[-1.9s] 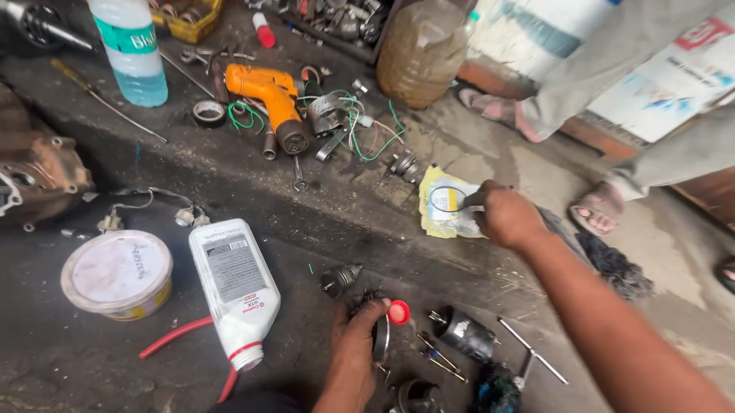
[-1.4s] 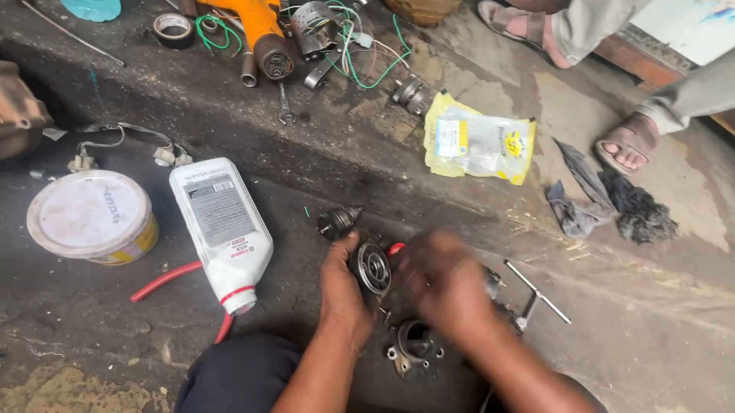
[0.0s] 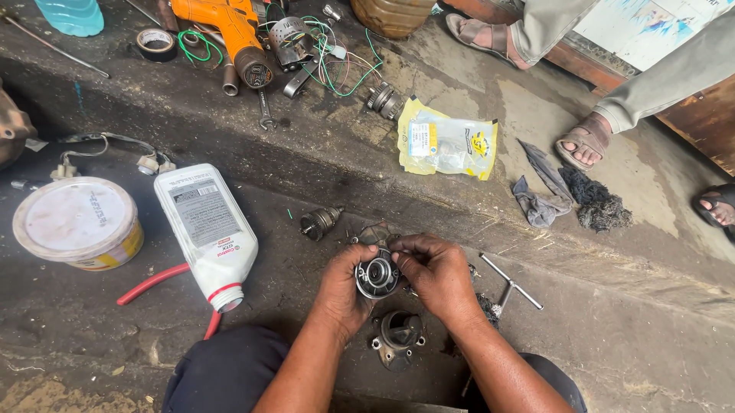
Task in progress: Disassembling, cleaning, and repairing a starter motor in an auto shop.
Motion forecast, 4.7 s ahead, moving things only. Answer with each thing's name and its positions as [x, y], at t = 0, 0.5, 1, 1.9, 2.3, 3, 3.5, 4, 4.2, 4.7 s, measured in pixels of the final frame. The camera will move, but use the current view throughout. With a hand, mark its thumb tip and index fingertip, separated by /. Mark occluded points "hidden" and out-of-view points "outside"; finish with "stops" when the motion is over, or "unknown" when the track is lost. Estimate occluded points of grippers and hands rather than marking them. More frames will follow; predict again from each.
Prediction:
thin black rubber O-ring: [377, 239] [367, 262] [360, 261] hidden hidden hidden hidden hidden hidden hidden
round metal starter motor end cover: [377, 274] [363, 263] [358, 258] [356, 260] [362, 268] [387, 260] [516, 234] [569, 242] [610, 240] [596, 303]
black cylindrical starter motor body: [454, 268] [454, 268] [454, 268] [454, 268] [454, 268] [454, 268] [454, 268] [447, 245] [462, 239] [532, 342]
left hand: [370, 247]/[385, 244] [346, 242]/[360, 216] [339, 236]/[349, 217] [344, 238]/[341, 213] [354, 241]/[344, 213] [403, 275]/[382, 224] [443, 241]/[401, 239] [457, 248]/[406, 246] [470, 250]/[417, 238] [525, 384]/[514, 304]
right hand: [395, 258]/[393, 247] [398, 288]/[386, 269] [381, 308]/[368, 295] [382, 311]/[369, 286] [379, 305]/[368, 266] [449, 282]/[446, 242] [507, 251]/[510, 235] [556, 251]/[559, 238] [601, 254]/[594, 227] [648, 314]/[599, 269]

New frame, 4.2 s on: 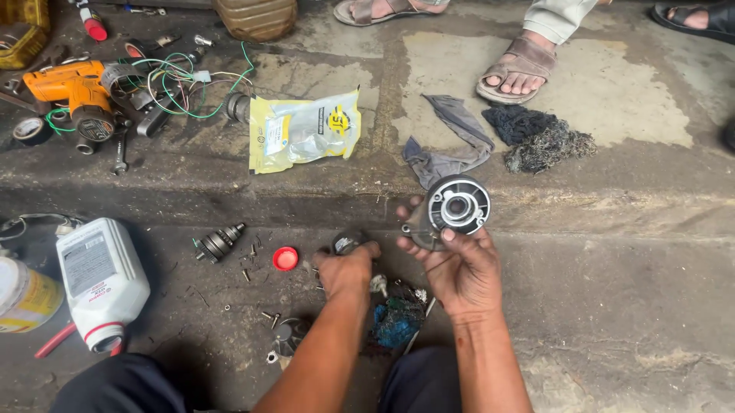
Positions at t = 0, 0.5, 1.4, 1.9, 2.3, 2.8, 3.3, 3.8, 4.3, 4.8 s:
round metal starter motor end cover: [457, 206] [445, 295] outside outside outside outside outside outside outside outside
black cylindrical starter motor body: [350, 245] [307, 379] outside outside outside outside outside outside outside outside
left hand: [376, 252]/[320, 255] outside/[321, 325] outside/[260, 403] outside/[252, 397] outside/[258, 389] outside/[272, 402] outside/[266, 403] outside outside outside
right hand: [441, 229]/[441, 196] [488, 300]/[460, 246] outside/[316, 378] outside/[332, 388] outside outside outside outside/[339, 404] outside/[341, 404] outside/[336, 408]

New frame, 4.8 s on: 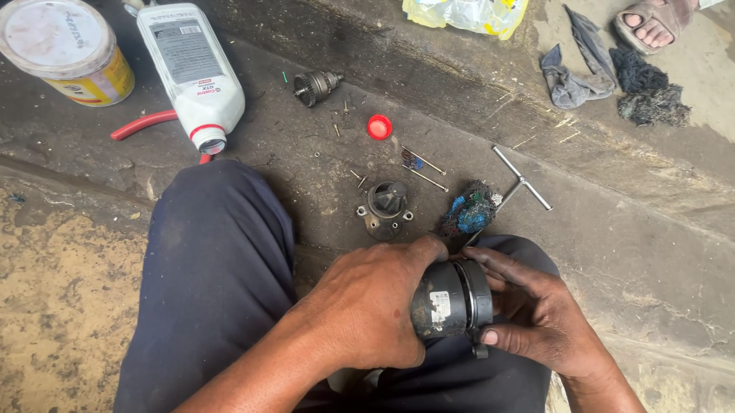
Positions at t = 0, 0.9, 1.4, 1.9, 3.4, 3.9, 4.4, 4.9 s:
round metal starter motor end cover: [475, 295] [478, 313] [468, 307] [452, 243] [360, 168] [360, 176] [372, 171] [375, 174]
black cylindrical starter motor body: [439, 301] [447, 313] [440, 308] [427, 249] [347, 136] [346, 143] [347, 138] [349, 137]
long steel through bolt: [425, 161] [425, 161] [425, 161] [425, 161] [392, 199] [388, 192] [386, 183] [391, 176]
left hand: [409, 344]/[437, 264] [412, 353]/[443, 280] [411, 338]/[432, 279] [438, 304]/[399, 214] [322, 79]/[348, 94] [318, 89]/[346, 102] [306, 96]/[350, 101] [299, 103]/[345, 107]
right hand: [482, 337]/[469, 253] [486, 354]/[473, 276] [469, 347]/[474, 276] [434, 275]/[418, 204] [403, 231]/[398, 230] [397, 214]/[393, 206] [395, 175]/[392, 177] [403, 168]/[391, 181]

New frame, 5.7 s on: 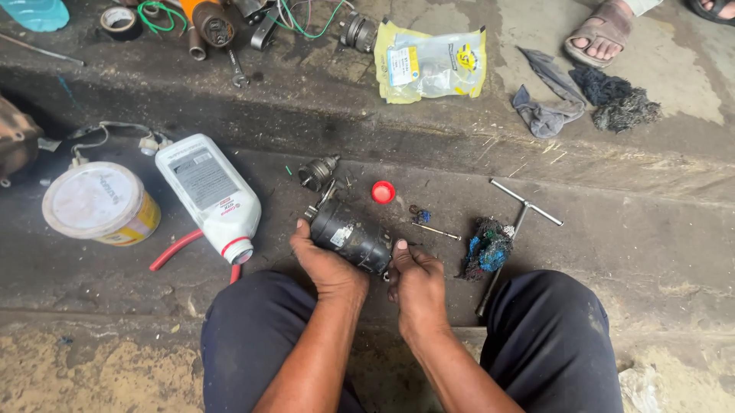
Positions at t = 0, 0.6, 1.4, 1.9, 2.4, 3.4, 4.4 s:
round metal starter motor end cover: [378, 255] [378, 253] [347, 234] [345, 233] [352, 220] [377, 232] [373, 233]
black cylindrical starter motor body: [342, 233] [342, 233] [319, 220] [319, 224] [312, 206] [339, 211] [335, 219]
long steel through bolt: [436, 231] [436, 231] [438, 223] [375, 263] [364, 249] [392, 240] hidden
left hand: [298, 223]/[330, 208] [298, 223]/[328, 209] [307, 203]/[314, 198] [301, 207]/[317, 203] [302, 208]/[310, 196] [358, 212]/[335, 196] [356, 216]/[332, 204]
right hand: [398, 242]/[390, 261] [401, 241]/[392, 265] [459, 235]/[456, 225] [398, 282]/[393, 268] [372, 260]/[369, 248] [387, 246]/[381, 252] [393, 231]/[386, 259]

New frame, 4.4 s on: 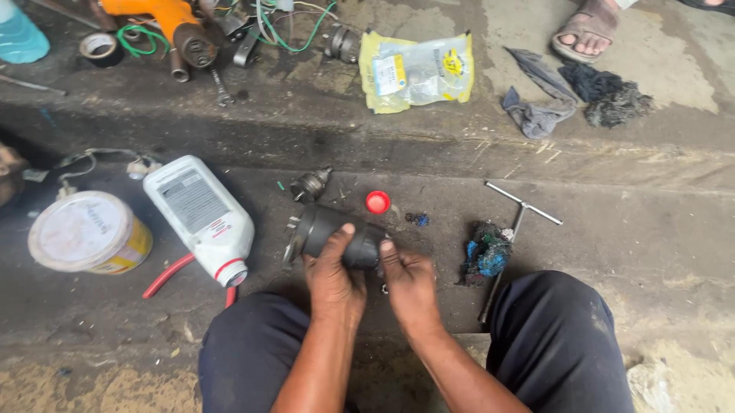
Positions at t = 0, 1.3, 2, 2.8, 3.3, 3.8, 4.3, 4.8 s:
round metal starter motor end cover: [367, 247] [363, 246] [342, 247] [350, 252] [338, 247] stops
black cylindrical starter motor body: [327, 235] [324, 233] [302, 231] [311, 244] [298, 245] stops
steel T-handle socket wrench: [513, 232] [513, 232] [548, 258] [485, 287] [454, 254] [454, 251] [451, 247] [446, 254]
greasy blue and black rag wad: [487, 252] [482, 241] [465, 250] stops
left hand: [348, 231]/[324, 219] [334, 225]/[329, 219] [312, 218]/[307, 218] [323, 225]/[319, 220] [310, 227]/[290, 226] stops
right hand: [389, 243]/[382, 272] [487, 249]/[491, 233] [595, 244]/[569, 228] [522, 306]/[532, 291] [465, 258]/[473, 241] [460, 252]/[463, 241] [457, 245]/[464, 246] [445, 249]/[455, 254]

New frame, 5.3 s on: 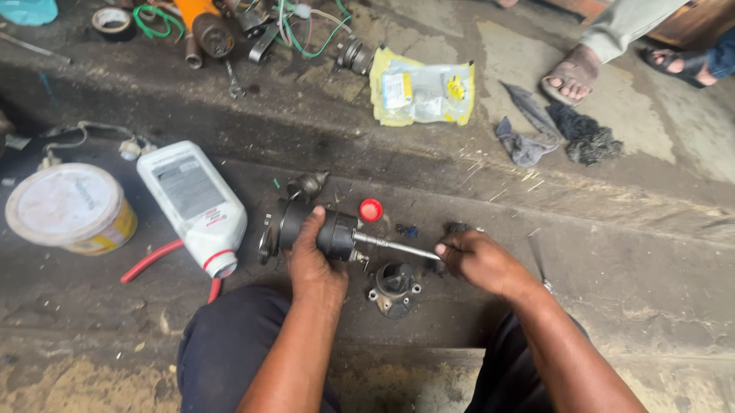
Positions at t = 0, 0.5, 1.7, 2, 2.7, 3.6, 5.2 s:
round metal starter motor end cover: [341, 236] [348, 244] [379, 273] [372, 261] [340, 238] [362, 255] [345, 256]
black cylindrical starter motor body: [304, 227] [314, 236] [346, 257] [337, 248] [299, 220] [325, 235] [313, 241]
steel T-handle socket wrench: [439, 256] [449, 272] [475, 319] [475, 303] [466, 276] [407, 331] hidden
left hand: [321, 213]/[298, 211] [328, 217]/[307, 212] [363, 246]/[354, 245] [355, 233]/[352, 232] [318, 210]/[316, 209] [340, 227]/[341, 222] [309, 219]/[322, 218]
right hand: [436, 250]/[445, 264] [434, 260]/[439, 260] [568, 388]/[540, 353] [578, 374]/[567, 356] [565, 331]/[565, 304] [521, 343]/[518, 318] unknown

